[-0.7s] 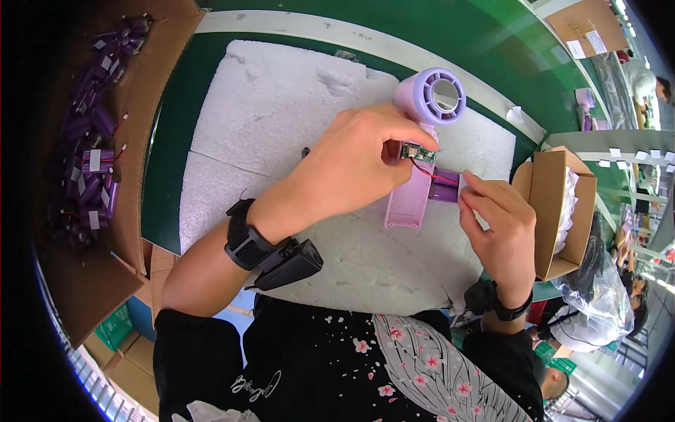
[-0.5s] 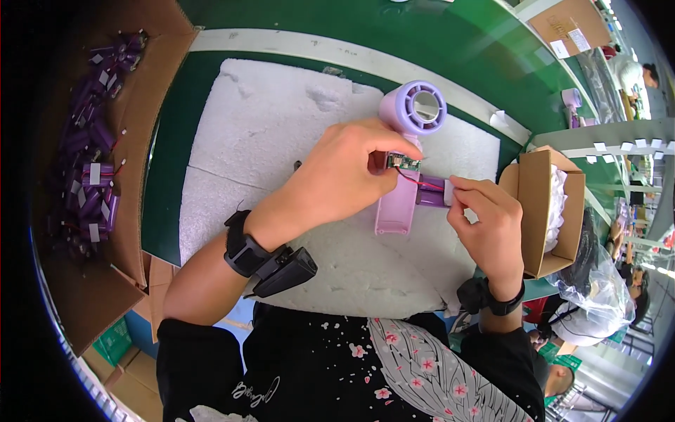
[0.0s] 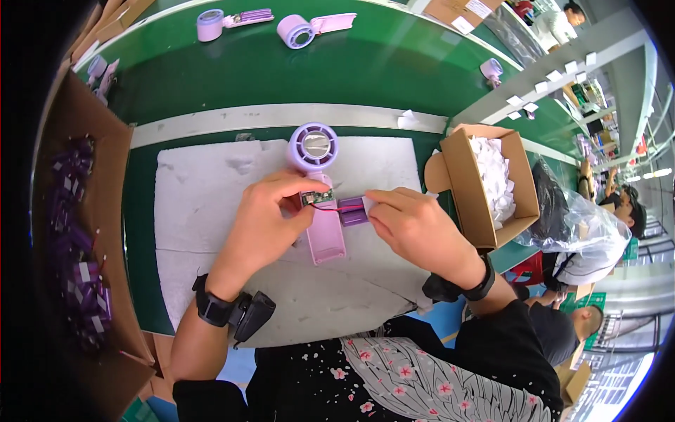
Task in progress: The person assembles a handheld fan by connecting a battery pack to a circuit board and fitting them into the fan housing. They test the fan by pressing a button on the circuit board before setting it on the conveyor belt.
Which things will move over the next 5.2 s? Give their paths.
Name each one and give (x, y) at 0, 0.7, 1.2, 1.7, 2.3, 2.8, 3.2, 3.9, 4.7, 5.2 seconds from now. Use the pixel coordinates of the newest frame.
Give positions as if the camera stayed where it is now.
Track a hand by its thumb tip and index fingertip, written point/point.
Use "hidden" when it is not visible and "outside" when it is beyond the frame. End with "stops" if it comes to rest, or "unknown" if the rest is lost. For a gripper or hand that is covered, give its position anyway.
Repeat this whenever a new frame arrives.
lilac handheld fan housing: (319, 181) (335, 179) (335, 180) (334, 181) (324, 180) (314, 180) (314, 182) (320, 185) (320, 185) (326, 183)
purple battery pack: (355, 211) (376, 206) (376, 206) (376, 206) (360, 209) (361, 251) (358, 251) (336, 253) (331, 240) (333, 234)
small green circuit board: (316, 197) (334, 196) (335, 199) (335, 197) (326, 194) (317, 196) (320, 199) (328, 202) (327, 202) (331, 197)
lilac handheld fan housing: (311, 28) (311, 28) (343, 39) (398, 110) (415, 138) stops
left hand: (306, 210)/(323, 188) (323, 207)/(339, 187) (327, 208)/(342, 189) (327, 206)/(342, 187) (313, 204)/(331, 183) (305, 213)/(324, 186) (309, 218)/(324, 190) (314, 216)/(325, 196) (309, 212)/(329, 189) (318, 213)/(335, 188)
right hand: (379, 221)/(377, 213) (505, 174)/(508, 160) (361, 47)/(352, 25) (391, 111)/(407, 106) (364, 225)/(350, 190) (357, 241)/(342, 202) (378, 297)/(331, 218) (348, 281)/(329, 228) (351, 270)/(340, 239) (350, 263)/(359, 244)

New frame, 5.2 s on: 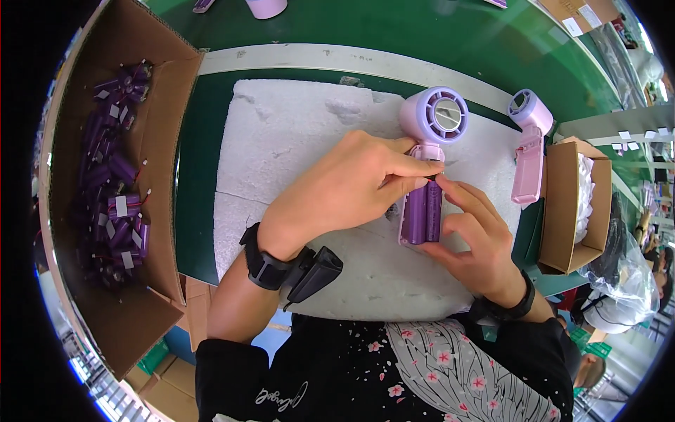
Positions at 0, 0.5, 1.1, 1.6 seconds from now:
lilac handheld fan housing: (428, 154) (425, 149) (423, 154) outside
purple battery pack: (424, 212) (417, 207) (412, 210) outside
small green circuit board: (430, 171) (422, 170) (420, 174) outside
left hand: (413, 185)/(438, 163) (409, 205)/(432, 161) (402, 202)/(428, 162) (362, 114)/(349, 64)
right hand: (425, 243)/(446, 228) (413, 240)/(436, 219) (414, 239)/(418, 188) (430, 190)/(433, 168)

